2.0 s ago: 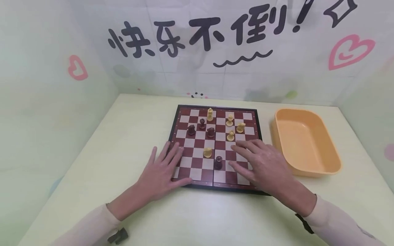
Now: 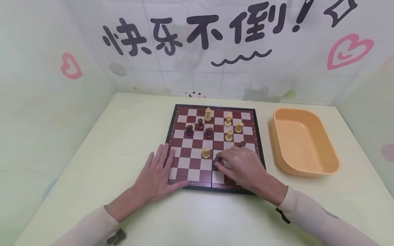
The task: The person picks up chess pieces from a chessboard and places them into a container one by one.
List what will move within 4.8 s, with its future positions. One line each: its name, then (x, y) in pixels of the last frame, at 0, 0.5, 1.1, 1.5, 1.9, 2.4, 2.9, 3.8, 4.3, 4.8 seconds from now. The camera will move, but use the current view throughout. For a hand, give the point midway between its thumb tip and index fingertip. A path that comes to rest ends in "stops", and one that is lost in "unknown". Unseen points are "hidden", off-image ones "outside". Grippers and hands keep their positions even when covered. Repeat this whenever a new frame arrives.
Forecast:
tall dark brown chess piece: (217, 163) (217, 163) (219, 155) (226, 155) (233, 155) (239, 154) (244, 152) (260, 152) (266, 149) (276, 144)
right hand: (210, 160) (211, 160) (214, 152) (220, 151) (228, 150) (234, 150) (239, 149) (256, 149) (261, 147) (271, 143)

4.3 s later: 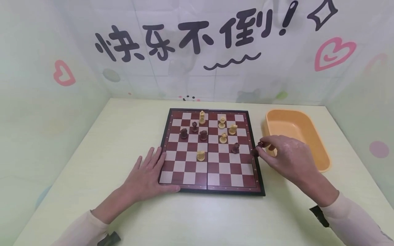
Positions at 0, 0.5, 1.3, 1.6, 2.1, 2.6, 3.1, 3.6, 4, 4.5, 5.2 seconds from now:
tall dark brown chess piece: (258, 148) (268, 141) (283, 132) (289, 130) (303, 131) (292, 150) stops
right hand: (254, 147) (263, 143) (280, 136) (287, 133) (300, 131) (304, 131) (301, 132) (292, 132) (282, 131) (273, 131) (256, 135)

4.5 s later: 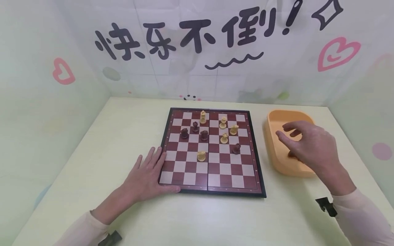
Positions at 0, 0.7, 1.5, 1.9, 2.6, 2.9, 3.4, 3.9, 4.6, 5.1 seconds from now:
dark brown chess pawn: (236, 148) (236, 148) (236, 148) (236, 148) (237, 148) (237, 148) (238, 146) (240, 145) (244, 142) (252, 140)
right hand: (275, 133) (257, 136) (237, 144) (232, 147) (230, 147) (230, 147) (231, 145) (233, 142) (238, 141) (245, 140)

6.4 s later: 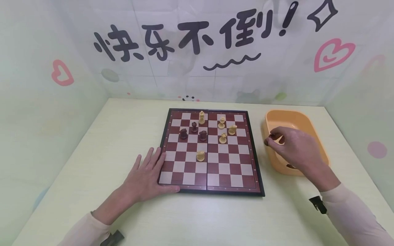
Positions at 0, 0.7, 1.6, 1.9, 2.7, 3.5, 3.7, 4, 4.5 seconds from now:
dark brown chess pawn: (270, 139) (283, 142) (282, 158) (282, 158) hidden hidden hidden hidden hidden
right hand: (263, 140) (276, 143) (276, 141) (267, 139) (246, 135) (233, 129) (232, 129) (229, 128) (227, 129)

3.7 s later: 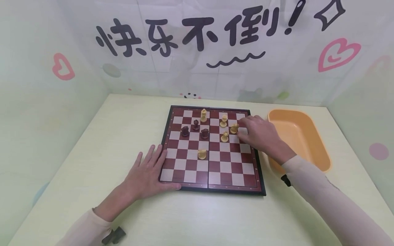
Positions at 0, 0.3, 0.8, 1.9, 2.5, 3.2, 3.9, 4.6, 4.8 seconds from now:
cream chess piece: (234, 128) (234, 128) (234, 129) (234, 128) (234, 128) (235, 129) (239, 124) (244, 128) (248, 127)

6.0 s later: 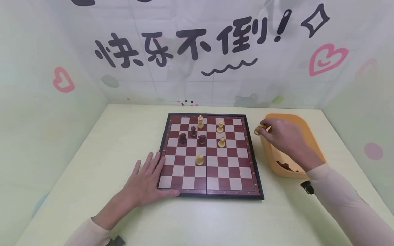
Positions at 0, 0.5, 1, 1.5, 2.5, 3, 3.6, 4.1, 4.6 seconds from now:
cream chess piece: (260, 129) (272, 130) (279, 151) stops
right hand: (253, 130) (267, 129) (277, 132) (272, 132) (257, 132) (250, 134) (241, 136) (230, 136) (222, 139)

